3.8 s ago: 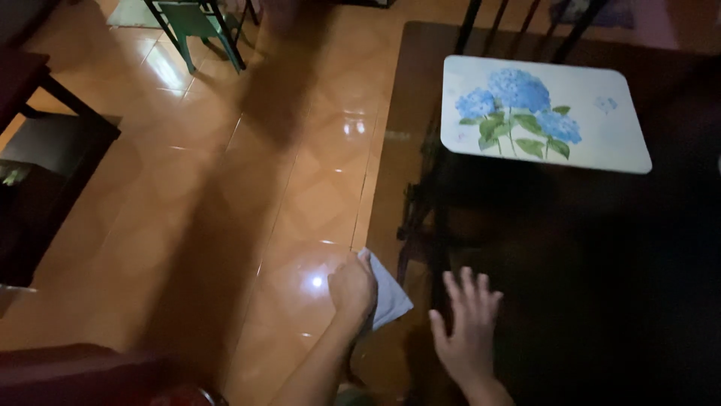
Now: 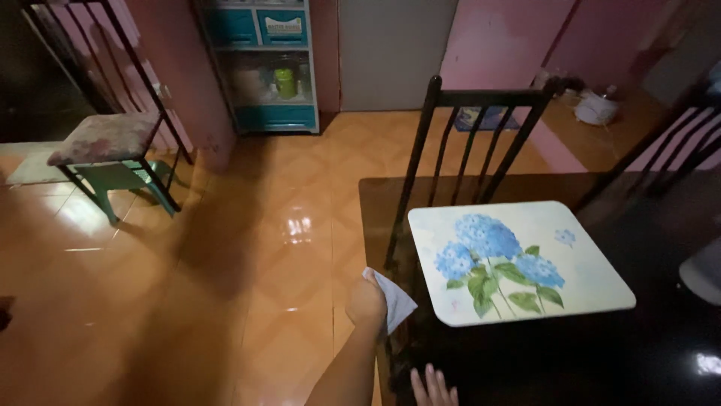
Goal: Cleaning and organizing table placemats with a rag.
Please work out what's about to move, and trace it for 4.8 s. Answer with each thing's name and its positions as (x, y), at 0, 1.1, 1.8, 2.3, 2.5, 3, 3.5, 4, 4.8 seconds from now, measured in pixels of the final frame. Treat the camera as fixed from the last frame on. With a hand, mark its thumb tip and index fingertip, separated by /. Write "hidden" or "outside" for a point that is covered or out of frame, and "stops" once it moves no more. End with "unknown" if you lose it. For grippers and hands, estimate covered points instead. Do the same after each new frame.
light blue-gray rag: (393, 301) outside outside outside outside outside outside outside outside
left hand: (371, 270)/(370, 288) outside outside outside outside (397, 395)/(396, 362) (385, 387)/(391, 356) stops
right hand: (410, 396)/(413, 374) outside outside outside outside outside outside outside outside

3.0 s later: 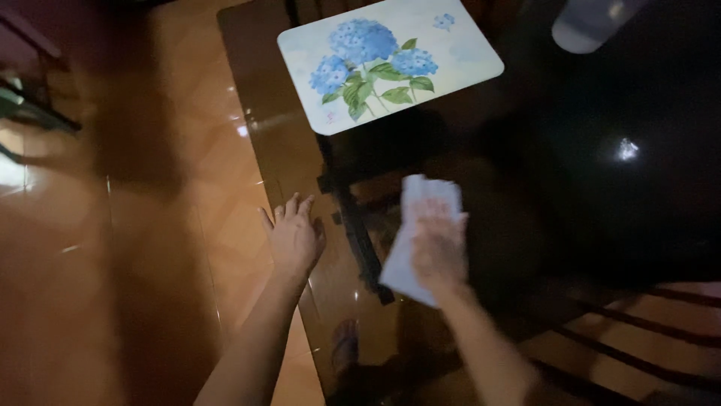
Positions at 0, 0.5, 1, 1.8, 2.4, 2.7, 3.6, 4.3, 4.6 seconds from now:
light blue-gray rag: (421, 240) (457, 246) (382, 325) (474, 315) (461, 294) (521, 265) (384, 231) (379, 207) (351, 231)
left hand: (317, 223)/(310, 197) (309, 221)/(308, 195) (305, 218)/(307, 196) (304, 222)/(309, 198) (304, 221)/(310, 192) (304, 218)/(311, 190) (389, 231)/(391, 209) (389, 191)/(378, 172) (356, 211)/(351, 215)
right hand: (420, 237)/(420, 209) (442, 241)/(462, 216) (368, 335)/(378, 290) (450, 320)/(472, 295) (451, 304)/(452, 291) (505, 251)/(526, 224) (375, 262)/(384, 232) (369, 225)/(366, 189) (353, 299)/(345, 269)

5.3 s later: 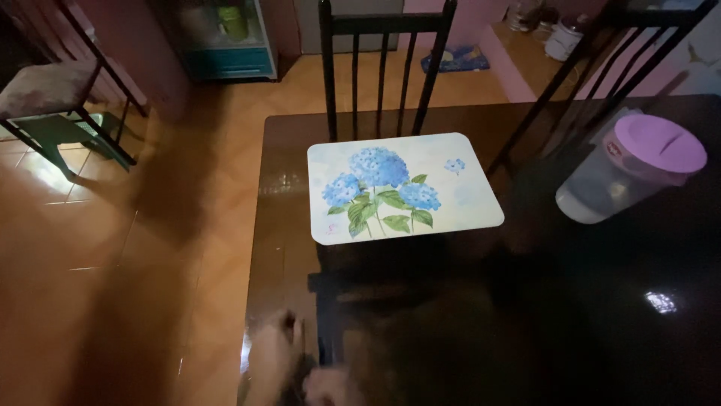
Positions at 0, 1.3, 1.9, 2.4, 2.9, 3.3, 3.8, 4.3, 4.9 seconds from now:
blue hydrangea placemat: (402, 187) (407, 190) (403, 191) (404, 202) (409, 203) (414, 212) (441, 239) (532, 298) (680, 327)
left hand: (300, 318)/(293, 321) (322, 226)/(314, 226) (328, 223)/(317, 206) (322, 249)/(311, 228) (321, 250)/(311, 229) (320, 251)/(312, 230) (331, 259)/(326, 233) (396, 287)/(393, 262) (504, 302)/(490, 275)
right hand: (322, 380)/(325, 383) (482, 224)/(510, 203) (481, 224)/(505, 203) (497, 214)/(511, 207) (506, 224)/(511, 216) (519, 240)/(526, 234) (568, 274)/(571, 262) (698, 335)/(704, 313) outside

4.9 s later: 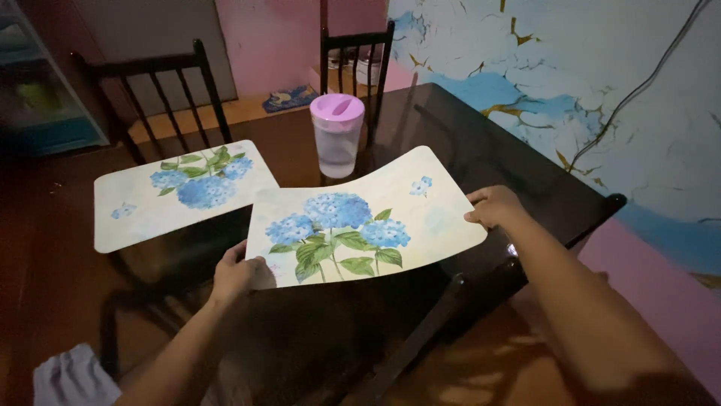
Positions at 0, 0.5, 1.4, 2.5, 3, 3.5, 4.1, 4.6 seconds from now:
blue hydrangea placemat: (363, 229) (393, 223) (432, 213) (435, 238) (443, 264) (448, 266) (441, 246) (441, 246)
left hand: (259, 259)/(251, 243) (308, 247)/(300, 234) (377, 246)/(365, 243) (439, 288)/(428, 255) (461, 347)/(463, 311) (457, 336)/(468, 309) (450, 311)/(464, 285) (459, 283)/(462, 275)
right hand: (464, 218)/(468, 204) (487, 205)/(489, 192) (513, 173)/(513, 167) (535, 244)/(507, 217) (557, 276)/(525, 254) (550, 277)/(533, 262) (537, 252)/(524, 250) (524, 236)/(514, 238)

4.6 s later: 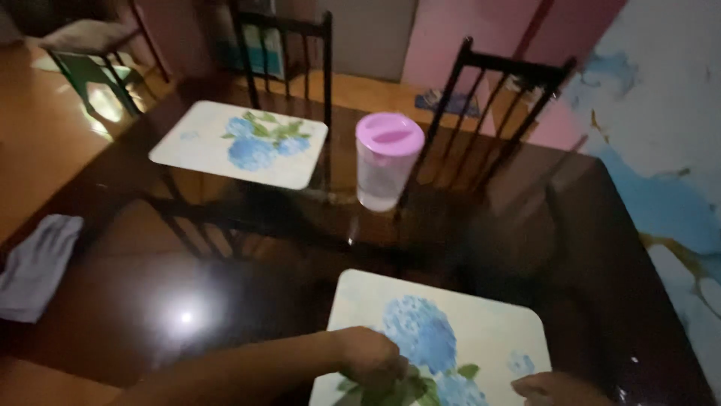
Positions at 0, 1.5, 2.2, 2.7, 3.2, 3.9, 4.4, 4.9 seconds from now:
blue hydrangea placemat: (243, 142) (243, 142) (243, 142) (243, 142) (243, 142) (243, 142) (233, 138) (230, 135)
left hand: (382, 380)/(399, 375) (155, 247)/(160, 229) (102, 244)/(107, 226) (103, 232)/(109, 218) (139, 186)/(145, 180) (165, 145)/(154, 140) (166, 154)/(152, 141) (165, 146)/(153, 141)
right hand: (524, 395)/(517, 387) (192, 244)/(186, 199) (156, 229)/(164, 183) (148, 236)/(162, 192) (184, 206)/(200, 171) (281, 186)/(305, 173) (292, 183)/(315, 187) (298, 177)/(311, 176)

